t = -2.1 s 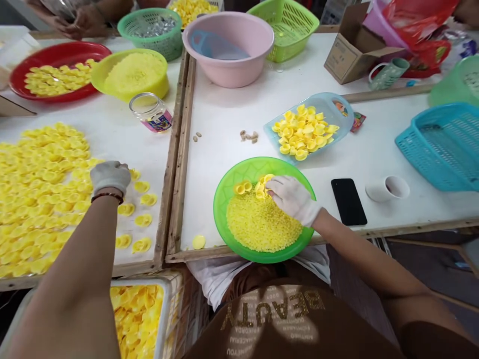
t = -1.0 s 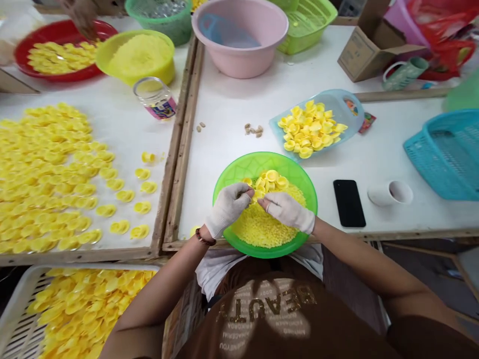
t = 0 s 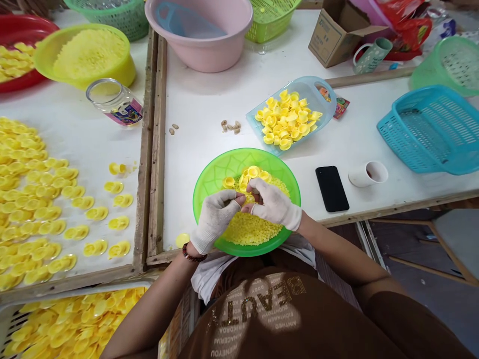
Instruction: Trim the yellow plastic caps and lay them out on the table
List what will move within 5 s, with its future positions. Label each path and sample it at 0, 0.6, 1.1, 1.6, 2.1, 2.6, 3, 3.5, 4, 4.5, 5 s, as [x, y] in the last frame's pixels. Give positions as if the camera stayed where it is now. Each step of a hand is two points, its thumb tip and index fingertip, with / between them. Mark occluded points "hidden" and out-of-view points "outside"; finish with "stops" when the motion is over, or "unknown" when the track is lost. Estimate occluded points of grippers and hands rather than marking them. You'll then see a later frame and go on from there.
yellow plastic cap: [117, 170] [117, 170] [117, 170] [117, 170] [117, 170] [116, 172] [115, 174] [71, 191] [82, 191] [94, 191] [84, 191]
yellow plastic cap: [248, 198] [242, 199] [243, 198] [240, 197] [109, 207] [61, 189] stops
left hand: [243, 198]/[242, 203] [239, 197]/[236, 200] [240, 196]/[237, 200] [237, 195]/[235, 199] [142, 234]/[144, 229] [142, 249]/[144, 250] [76, 217]/[83, 212] [53, 191]/[60, 188] [66, 190]/[81, 190] [77, 189]/[96, 189] [65, 191]/[81, 189]
right hand: [245, 205]/[250, 195] [255, 201]/[251, 198] [260, 195]/[255, 192] [257, 201]/[250, 192] [137, 208]/[137, 198] [79, 188]/[79, 178] [118, 174]/[110, 175] [120, 171]/[117, 165] [134, 174]/[134, 177] [80, 188]/[81, 189] [132, 176]/[129, 175]

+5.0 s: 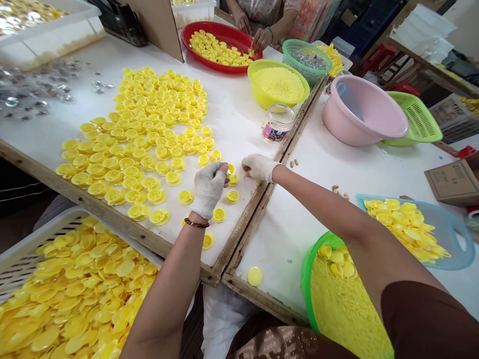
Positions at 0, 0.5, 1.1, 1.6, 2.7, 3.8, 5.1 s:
right hand: [250, 175]/[245, 172] [241, 166]/[234, 166] [245, 172]/[238, 170] [256, 183]/[255, 174] [249, 184]/[244, 180] [258, 183]/[253, 180] [246, 171]/[243, 169]

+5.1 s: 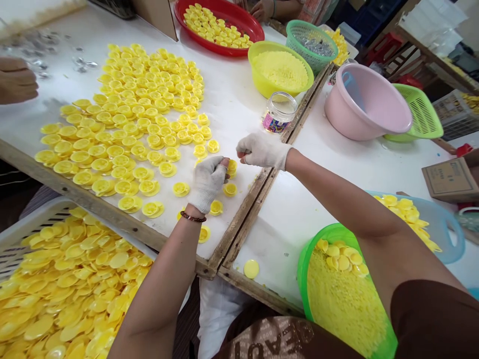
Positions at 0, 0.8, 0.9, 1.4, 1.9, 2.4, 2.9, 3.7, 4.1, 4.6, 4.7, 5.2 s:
yellow plastic cap: [231, 166] [231, 166] [231, 166] [228, 164] [231, 165] [209, 151] [220, 157] [229, 163] [234, 157] [233, 158] [233, 158] [234, 154]
yellow plastic cap: [230, 188] [230, 188] [230, 188] [230, 188] [230, 188] [230, 188] [230, 188] [230, 188] [230, 188] [230, 188] [230, 188] [239, 171]
left hand: [228, 161]/[232, 167] [228, 160]/[231, 167] [228, 161]/[232, 168] [226, 157]/[228, 164] [229, 158]/[231, 163] [205, 146]/[210, 151] [216, 151]/[219, 153] [226, 158]/[227, 163] [219, 155]/[214, 153] [222, 225]/[225, 203] [226, 215]/[230, 196] [237, 175]/[238, 159]
right hand: [245, 163]/[241, 160] [254, 177]/[250, 175] [251, 171]/[247, 171] [249, 185]/[250, 177] [250, 174]/[244, 174] [249, 176]/[246, 176] [248, 184]/[245, 184] [239, 161]/[233, 161] [242, 155]/[236, 155] [250, 156]/[249, 155] [270, 167]/[267, 168] [352, 230]/[341, 226]

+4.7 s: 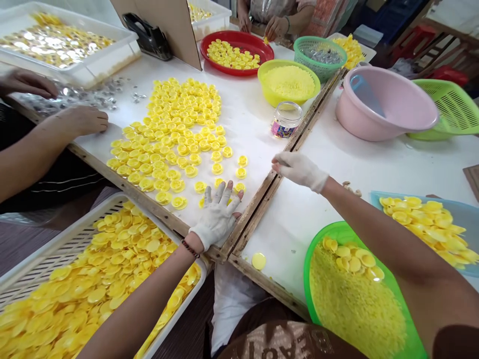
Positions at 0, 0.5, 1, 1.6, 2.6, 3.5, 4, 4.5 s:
yellow plastic cap: hidden hidden hidden hidden hidden [371, 258] [420, 306] [413, 300]
yellow plastic cap: [239, 187] [249, 172] hidden hidden hidden hidden hidden hidden
left hand: [238, 211]/[241, 193] [248, 176]/[249, 162] [253, 149]/[246, 137] [277, 133]/[265, 121] [340, 242]/[333, 242] [345, 245]/[340, 245] [393, 288]/[370, 279] [383, 282]/[364, 279]
right hand: [275, 167]/[273, 168] [353, 224]/[345, 223] [364, 252]/[352, 247] [398, 278]/[383, 272] [334, 287]/[328, 277] [394, 257]/[401, 273] [478, 275]/[435, 279] [469, 276]/[436, 287]

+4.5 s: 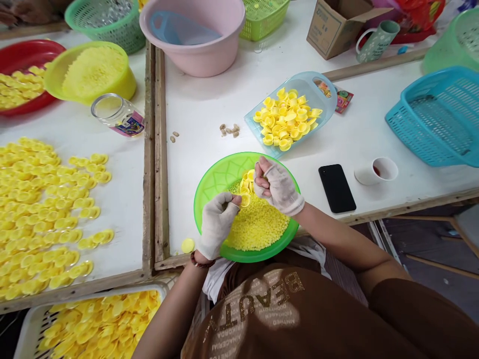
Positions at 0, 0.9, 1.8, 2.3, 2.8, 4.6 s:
yellow plastic cap: [244, 200] [203, 201] [111, 255] stops
yellow plastic cap: hidden hidden hidden [229, 191] [247, 206] [100, 220]
left hand: [243, 198]/[238, 205] [193, 200]/[198, 204] [223, 195]/[223, 187] [226, 197]/[225, 187] [247, 204]/[249, 207] [101, 219]/[98, 225]
right hand: [260, 155]/[260, 175] [257, 205]/[253, 204] [247, 176]/[250, 179] [239, 228]/[247, 229] [244, 160]/[249, 182] [253, 200]/[255, 203]

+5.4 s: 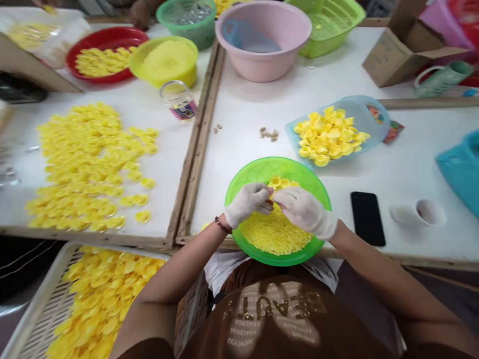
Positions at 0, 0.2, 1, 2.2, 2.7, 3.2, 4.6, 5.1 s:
yellow plastic cap: hidden [261, 191] [280, 209] [260, 196] [213, 179] [168, 164] stops
yellow plastic cap: hidden hidden hidden hidden hidden hidden [278, 205] [238, 194]
left hand: [278, 191]/[274, 196] [261, 193]/[261, 190] [286, 212]/[281, 208] [255, 197]/[256, 193] unknown
right hand: [282, 200]/[273, 202] [272, 215]/[272, 215] [295, 165]/[291, 186] [281, 210]/[282, 214] [288, 191]/[283, 192] [278, 179]/[276, 180] [294, 179]/[295, 194] [273, 207]/[269, 210]

